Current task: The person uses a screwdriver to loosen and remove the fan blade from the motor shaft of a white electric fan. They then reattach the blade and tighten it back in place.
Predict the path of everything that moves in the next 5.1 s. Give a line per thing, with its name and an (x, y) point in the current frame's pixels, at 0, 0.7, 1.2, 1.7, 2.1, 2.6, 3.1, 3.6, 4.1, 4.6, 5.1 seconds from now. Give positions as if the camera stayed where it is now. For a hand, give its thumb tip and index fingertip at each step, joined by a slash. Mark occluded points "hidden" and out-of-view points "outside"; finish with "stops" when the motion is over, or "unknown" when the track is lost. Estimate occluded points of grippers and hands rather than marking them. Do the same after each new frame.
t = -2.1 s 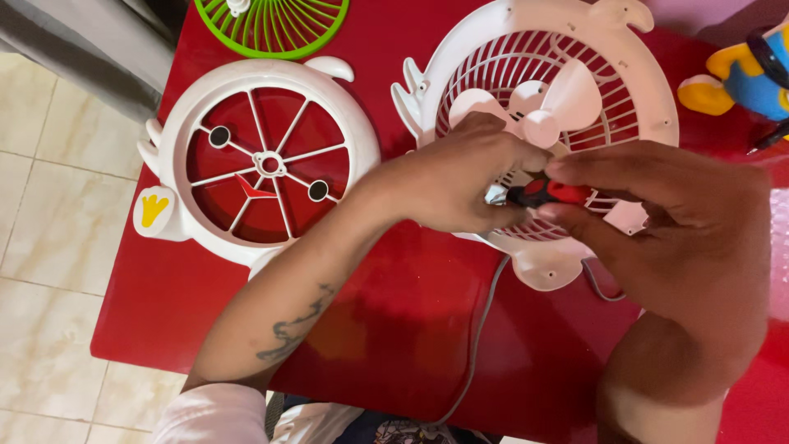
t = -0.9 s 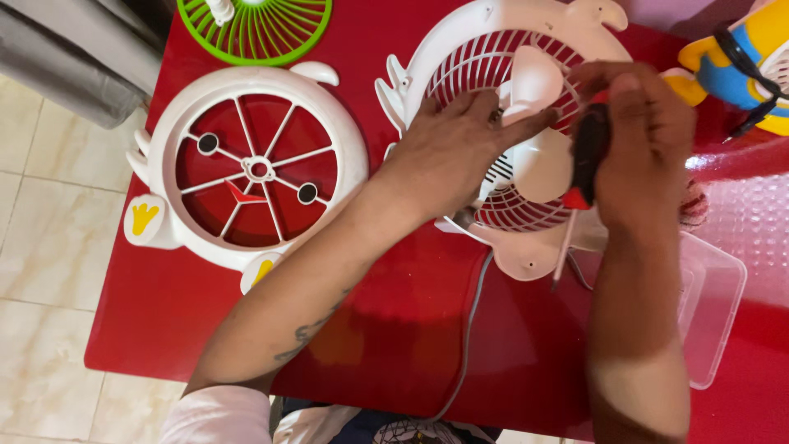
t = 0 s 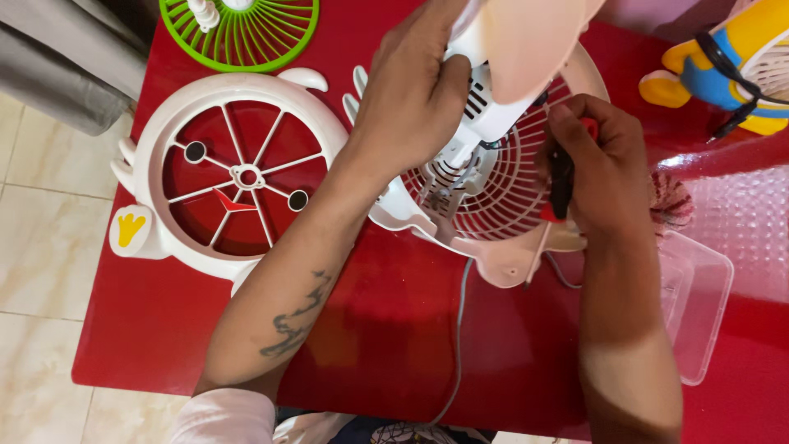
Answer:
red and black screwdriver: (558, 195) (545, 221) (552, 218) (589, 206) (621, 119) (588, 112) (588, 122) (619, 134) (602, 137) (601, 142) (710, 178)
white fan blade and motor assembly: (493, 68) (478, 61) (495, 55) (487, 45) (480, 90) (462, 94) (486, 115) (546, 104) (526, 124) (484, 77) (485, 86)
left hand: (450, 60)/outside (474, 75)/(450, 19) (509, 132)/(465, 23) (497, 123)/outside (452, 166)/(480, 65) (430, 170)/(461, 71) (427, 148)/(506, 105) (513, 155)/(552, 140) (476, 183)/(542, 126) (495, 84)/(501, 38) (467, 107)/(502, 25)
right hand: (557, 110)/(555, 137) (514, 157)/(526, 141) (539, 145)/(542, 147) (576, 130)/(580, 117) (640, 127)/(703, 69) (606, 106)/(641, 84) (606, 91)/(638, 80) (632, 94)/(632, 75) (641, 82)/(629, 79) (602, 103)/(642, 70) (702, 154)/(723, 124)

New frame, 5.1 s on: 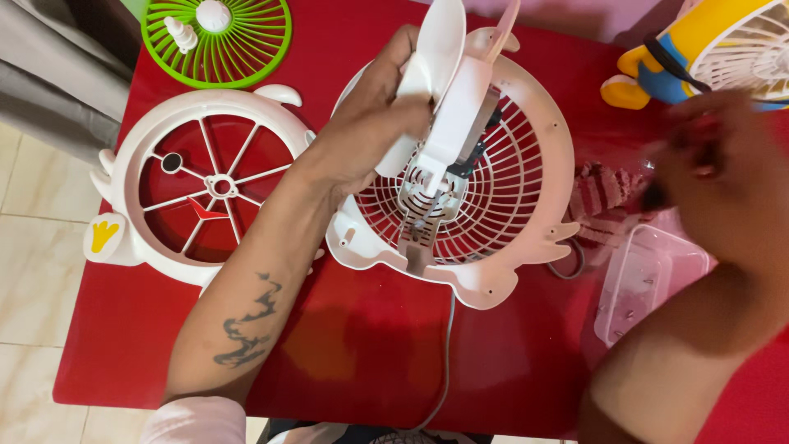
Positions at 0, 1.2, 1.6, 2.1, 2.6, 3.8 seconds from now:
white fan blade and motor assembly: (446, 99) (478, 103) (463, 89) (463, 84) (472, 119) (473, 141)
red and pink striped cloth: (604, 200) (583, 145) (511, 150) (513, 147) (527, 148) (546, 151)
left hand: (431, 119)/(458, 42) (462, 142)/(477, 108) (450, 123)/(470, 81) (450, 121)/(462, 54) (450, 143)/(466, 103) (456, 161)/(462, 134)
right hand: (662, 156)/(680, 127) (612, 124)/(624, 111) (480, 183)/(488, 162) (496, 172)/(501, 145) (503, 195)/(504, 174) (521, 168)/(532, 144)

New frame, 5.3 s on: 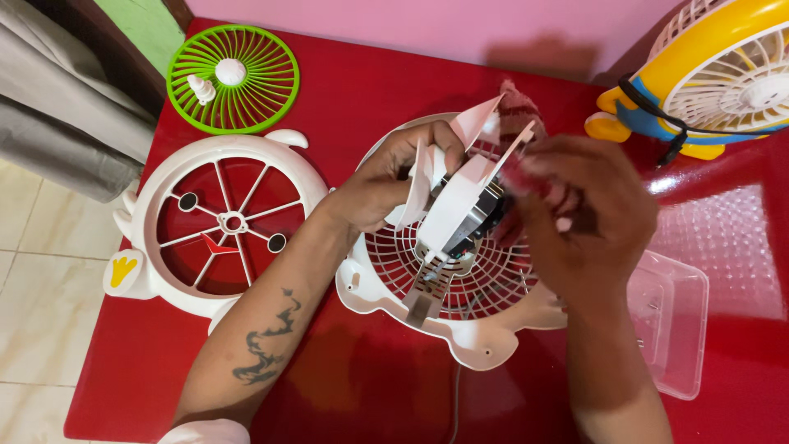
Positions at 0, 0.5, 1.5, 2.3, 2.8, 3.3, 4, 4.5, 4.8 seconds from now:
white fan blade and motor assembly: (456, 183) (459, 181) (456, 198) (455, 198) (447, 205) (429, 197) (456, 216) (471, 213) (455, 216)
white fan rear grille housing: (454, 231) (454, 231) (454, 231) (451, 222) (446, 222) (439, 219) (448, 216) (460, 212) (435, 215)
red and pink striped cloth: (530, 179) (528, 183) (598, 220) hidden hidden hidden hidden hidden hidden
left hand: (442, 198)/(443, 175) (440, 201)/(453, 171) (444, 220)/(459, 189) (450, 222)/(464, 181) (436, 221)/(454, 195) (426, 221)/(440, 187) (443, 267)/(470, 188) (452, 276)/(458, 165) (389, 163)/(406, 111)
right hand: (530, 175)/(541, 159) (524, 177)/(531, 162) (580, 202)/(600, 172) (534, 178)/(543, 155) (527, 180)/(538, 161) (536, 200)/(547, 157) (536, 200)/(545, 155) (523, 168)/(531, 139) (499, 205)/(510, 181)

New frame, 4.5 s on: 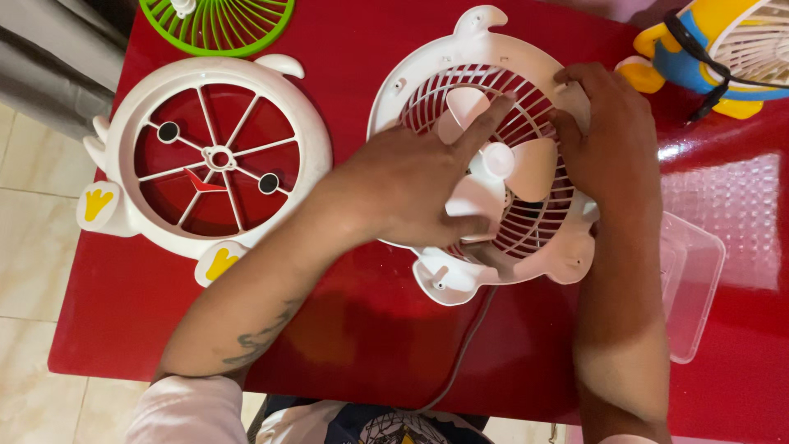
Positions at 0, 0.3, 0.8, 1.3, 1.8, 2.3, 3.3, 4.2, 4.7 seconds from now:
white fan blade and motor assembly: (493, 163) (475, 165) (465, 176) (462, 177) (463, 159) (467, 166) stops
white fan rear grille housing: (483, 160) (462, 159) (452, 174) (456, 174) (452, 154) (456, 164) stops
clear plastic container: (684, 286) (684, 286) (684, 286) (684, 286) (667, 261) (652, 239) (675, 279) stops
left hand: (467, 231)/(483, 108) (406, 99)/(433, 32) (363, 124)/(383, 64) (412, 186)/(463, 148) (421, 148)/(481, 109) (600, 302)/(646, 271) (559, 267)/(572, 256) (481, 189)/(492, 185) (489, 207)/(497, 197)
right hand: (554, 116)/(568, 80) (525, 154)/(541, 127) (502, 227)/(490, 184) (496, 215)/(511, 144) (585, 205)/(609, 178) (664, 246)/(668, 232) (579, 258)/(568, 252) (563, 225)/(570, 197) (597, 216)/(650, 207)

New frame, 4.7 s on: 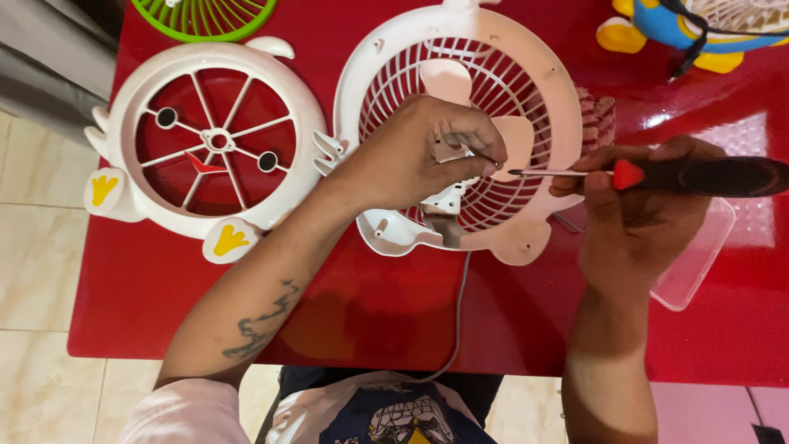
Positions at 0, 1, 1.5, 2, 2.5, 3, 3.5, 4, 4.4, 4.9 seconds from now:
red and black screwdriver: (653, 175) (619, 172) (557, 178) (538, 184) (529, 183) (520, 168) (494, 182) (490, 180) (492, 175) (489, 182)
white fan blade and motor assembly: (466, 138) (463, 136) (462, 141) (461, 140) (455, 141) (455, 141) (456, 141) (449, 142) stops
left hand: (491, 171)/(499, 160) (477, 184)/(505, 147) (447, 173)/(491, 135) (439, 171)/(456, 163) (481, 197)/(511, 141) (501, 190)/(517, 127) (432, 166)/(470, 147) (420, 153)/(470, 149) (399, 158)/(484, 138) (433, 168)/(465, 122)
right hand: (599, 176)/(652, 164) (554, 174)/(611, 158) (504, 195)/(543, 167) (492, 202)/(519, 174) (485, 206)/(501, 184) (489, 212)/(529, 142) (487, 198)/(524, 175) (508, 201)/(509, 160) (487, 192)/(507, 133) (499, 204)/(515, 171)

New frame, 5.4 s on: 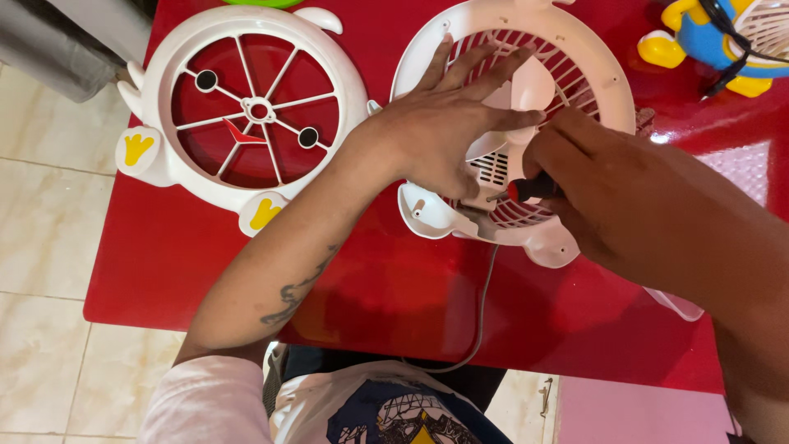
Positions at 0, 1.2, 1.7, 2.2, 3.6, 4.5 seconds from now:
red and black screwdriver: (533, 189) (536, 188) (547, 180) (545, 183) (538, 188) (550, 160)
white fan blade and motor assembly: (508, 127) (516, 134) (517, 135) (516, 130) (518, 127) (548, 70)
white fan rear grille housing: (512, 127) (512, 127) (512, 127) (512, 127) (512, 127) (562, 68)
left hand: (483, 208)/(541, 113) (448, 184)/(524, 100) (454, 189)/(536, 103) (484, 173)/(543, 143) (475, 190)/(540, 141) (461, 35)/outside
right hand: (559, 209)/(552, 169) (568, 204)/(545, 170) (540, 194)/(581, 169) (557, 202)/(564, 176) (556, 205)/(542, 152) (532, 173)/(555, 143)

